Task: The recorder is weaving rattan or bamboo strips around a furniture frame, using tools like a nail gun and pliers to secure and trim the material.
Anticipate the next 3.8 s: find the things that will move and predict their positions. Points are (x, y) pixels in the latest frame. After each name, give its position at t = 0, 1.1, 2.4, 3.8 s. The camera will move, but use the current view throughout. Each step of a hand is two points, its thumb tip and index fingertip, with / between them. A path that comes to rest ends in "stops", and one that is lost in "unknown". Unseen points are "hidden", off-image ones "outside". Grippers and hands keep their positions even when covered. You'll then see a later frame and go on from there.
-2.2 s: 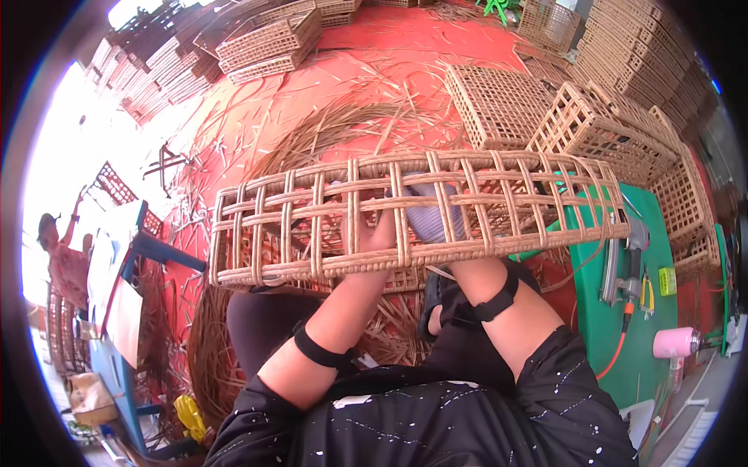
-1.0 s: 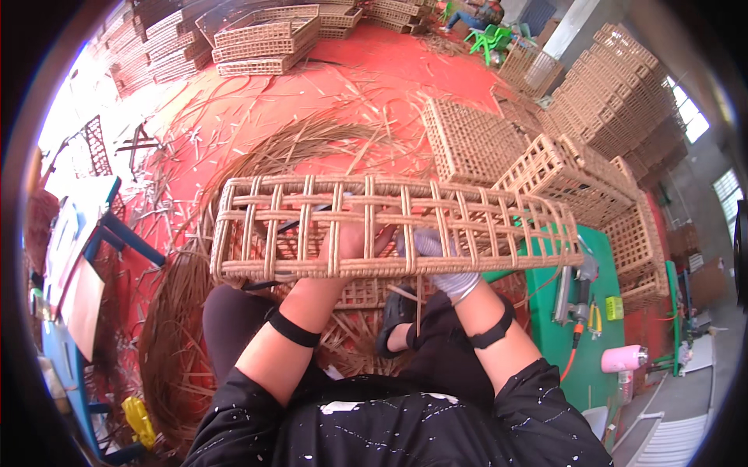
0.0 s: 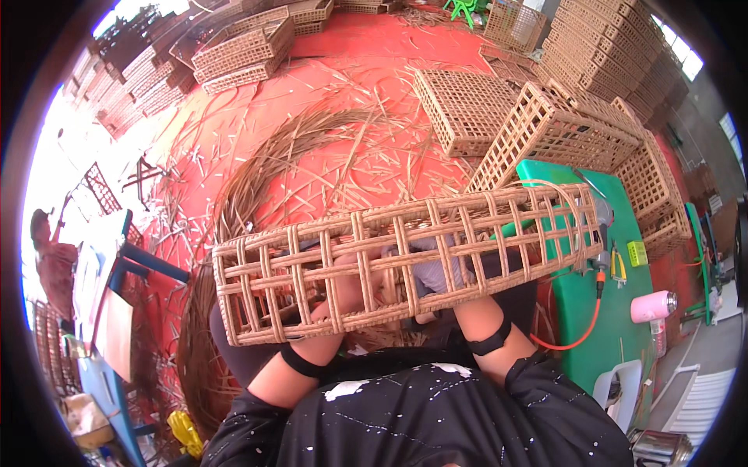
woven rattan basket frame: (403, 263) (451, 247) (444, 250) (384, 279)
left hand: (383, 264)/(379, 249) (366, 231)/(367, 221) (361, 244)/(350, 232) (437, 289)/(383, 304)
right hand: (393, 247)/(392, 240) (420, 245)/(397, 244) (389, 281)/(377, 265) (449, 259)/(441, 228)

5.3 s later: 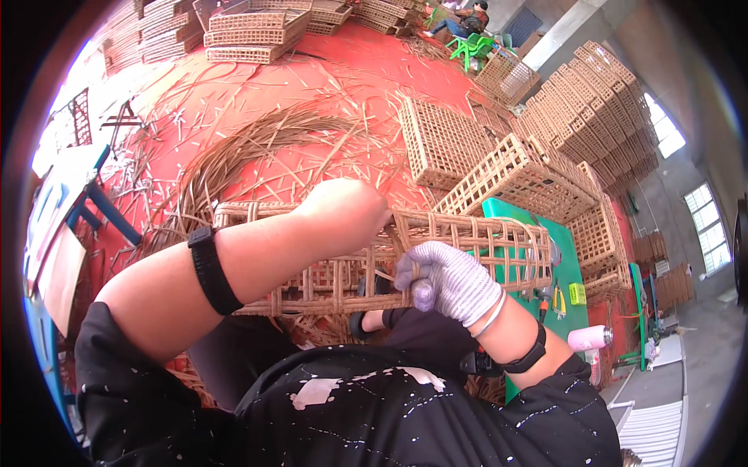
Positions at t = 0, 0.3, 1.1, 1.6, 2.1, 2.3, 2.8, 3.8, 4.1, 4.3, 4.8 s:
woven rattan basket frame: (380, 263) (380, 263) (385, 265) (389, 264) (392, 256) (392, 255) (391, 256) (409, 231) (412, 231) (411, 233) (394, 218)
flat rattan strip: (400, 233) (400, 237) (395, 228) (394, 200) (409, 163) (403, 144) (419, 153) hidden hidden hidden hidden
left hand: (379, 221)/(363, 219) (379, 217)/(365, 215) (385, 206)/(369, 211) (391, 175)/(378, 171) (428, 128)/(410, 123) (414, 110)/(402, 110) (390, 196)/(368, 198) (350, 156)/(335, 168) (354, 154)/(337, 166) (361, 167)/(347, 175) (366, 162)/(348, 163)
right hand: (418, 246)/(402, 264) (421, 248)/(412, 266) (408, 233)/(394, 249) (410, 233)/(395, 232) (415, 190)/(418, 172) (390, 189)/(389, 190) (416, 162)/(417, 174) (559, 293)/(553, 291) (555, 305)/(550, 309) (559, 283)/(553, 294) (543, 267)/(538, 274)

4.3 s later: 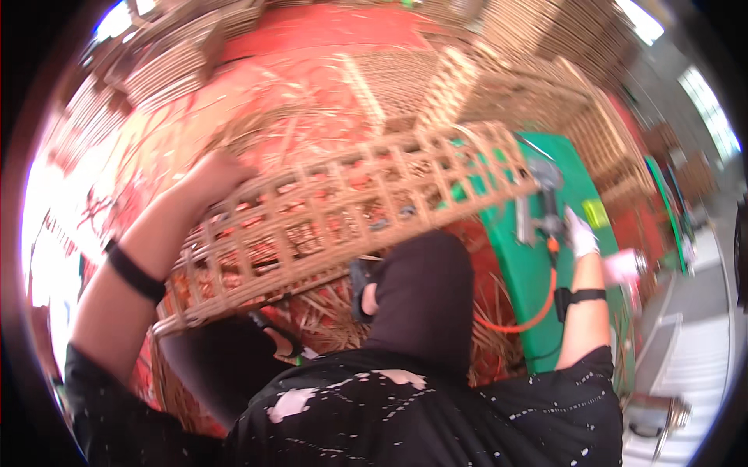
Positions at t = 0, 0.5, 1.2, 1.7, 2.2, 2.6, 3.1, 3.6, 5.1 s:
woven rattan basket frame: (345, 216) (314, 210) (323, 212) (300, 221) (303, 219) (313, 212) (308, 216) (308, 219) (283, 232)
gray pneumatic nail gun: (542, 201) (526, 200) (618, 242) hidden hidden hidden (66, 370) (64, 365) (132, 285)
left hand: (255, 174)/(248, 187) (258, 165)/(246, 173) (269, 168)/(261, 170) (264, 165)/(265, 164) (279, 158)/(279, 158) (285, 152)/(287, 151) (284, 152)/(284, 150) (283, 158)/(290, 149) (271, 165)/(258, 161)
right hand: (568, 206)/(564, 221) (542, 193)/(540, 201) (633, 234)/(629, 225) (466, 266)/(464, 236) (269, 225)/(296, 211) (267, 221)/(295, 205) (262, 206)/(290, 195) (271, 204)/(300, 195) (273, 197)/(303, 192)

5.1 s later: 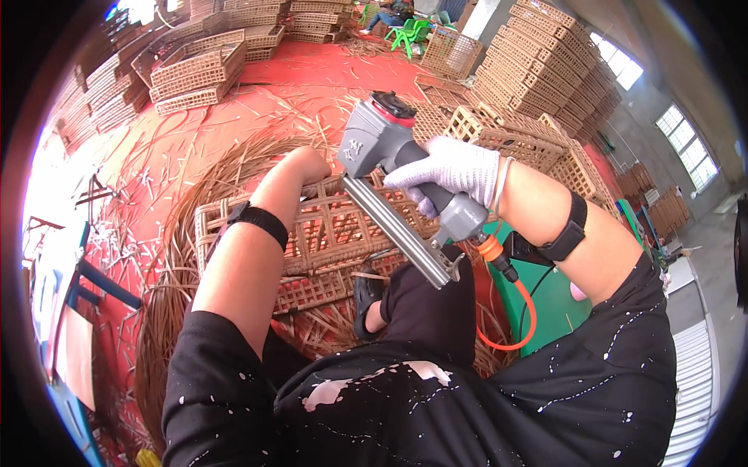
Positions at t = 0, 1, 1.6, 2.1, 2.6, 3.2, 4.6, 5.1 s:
woven rattan basket frame: (333, 233) (336, 231) (341, 229) (341, 228) (346, 225) (392, 224) (407, 231) (387, 232)
gray pneumatic nail gun: (403, 169) (406, 160) (403, 165) (403, 166) (480, 191) (561, 253) (531, 243) (531, 243)
flat rattan strip: hidden hidden hidden hidden hidden (321, 128) (298, 130) (310, 134)
left hand: (331, 178)/(315, 173) (331, 174)/(318, 167) (326, 171)/(323, 167) (327, 169)/(324, 167) (333, 171)/(318, 170) (328, 188)/(325, 189) stops
right hand: (391, 183)/(402, 187) (394, 170)/(406, 173) (393, 176)/(408, 177) (392, 177)/(410, 183) (484, 200)/(483, 203) (565, 245)/(560, 251) (551, 254)/(557, 248) (554, 266)/(556, 261)

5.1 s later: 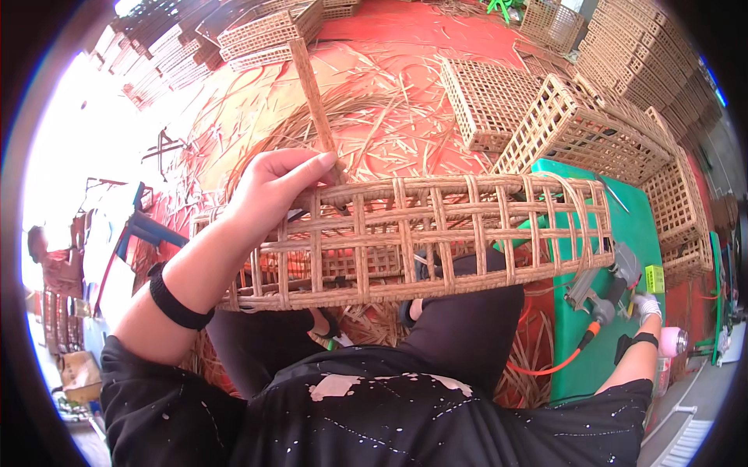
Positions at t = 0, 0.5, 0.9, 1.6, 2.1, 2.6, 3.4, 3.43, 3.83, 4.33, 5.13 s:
woven rattan basket frame: (403, 239) (397, 242) (368, 223) (368, 223) (358, 209) (353, 224) (350, 227) (350, 226) (356, 225) (345, 223) (401, 204)
yellow-handled pliers: hidden (650, 315) (655, 202) (401, 227) (462, 153) (425, 156) (414, 162) (412, 163) (409, 161) (519, 199) (589, 244)
flat rattan strip: (314, 105) (329, 105) (331, 92) (331, 92) (343, 89) (357, 87) (337, 92) (337, 92) (336, 94) hidden hidden
left hand: (325, 158)/(332, 178) (330, 162)/(339, 165) (365, 211)/(355, 134) (393, 258)/(405, 238) (349, 136)/(344, 143) (351, 150)/(351, 154) (349, 152)/(349, 158) (349, 151)/(349, 158) (348, 150)/(348, 155) (262, 116)/(263, 118) (329, 241)/(334, 171)
right hand: (630, 297)/(634, 290) (660, 305)/(659, 308) (666, 225)/(676, 212) (360, 287)/(339, 220) (449, 167)/(474, 150) (419, 175)/(454, 157) (406, 183)/(439, 158) (404, 183)/(436, 157) (402, 181)/(429, 156) (504, 210)/(520, 171) (568, 246)/(606, 223)

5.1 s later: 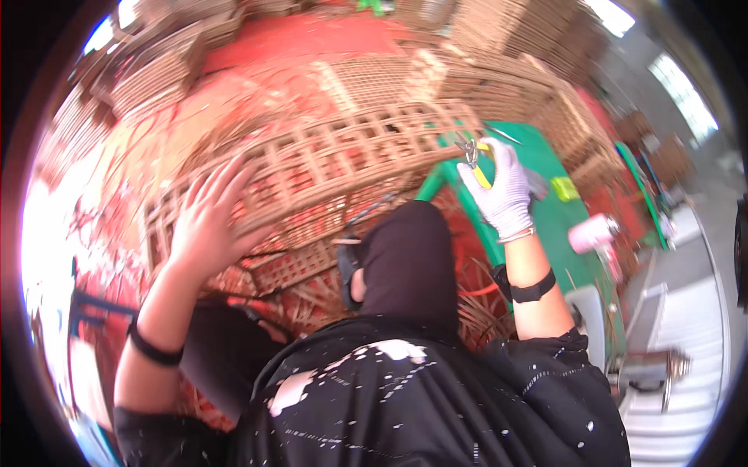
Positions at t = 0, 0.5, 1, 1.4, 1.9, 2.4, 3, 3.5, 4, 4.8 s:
woven rattan basket frame: (310, 181) (313, 179) (292, 183) (278, 177) (279, 187) (284, 198) (277, 230) (280, 223) stops
yellow-handled pliers: (476, 161) (542, 229) hidden hidden hidden hidden hidden hidden (547, 242) (547, 242)
left hand: (259, 228)/(250, 165) (233, 200)/(236, 150) (186, 165)/(164, 131) (179, 149)/(163, 130) (187, 190)/(172, 179) (163, 304)/(166, 299) (160, 299)/(164, 290) (176, 283)/(183, 280) (153, 283)/(180, 278) (144, 287)/(157, 282)
right hand: (458, 168)/(484, 140) (536, 234)/(556, 233) (516, 188)/(531, 177) (440, 164)/(444, 148) (318, 218)/(320, 213) (289, 245)/(296, 238) (303, 299)/(303, 293) (359, 192)/(357, 174) (382, 248)/(388, 237) (376, 254)/(382, 240)

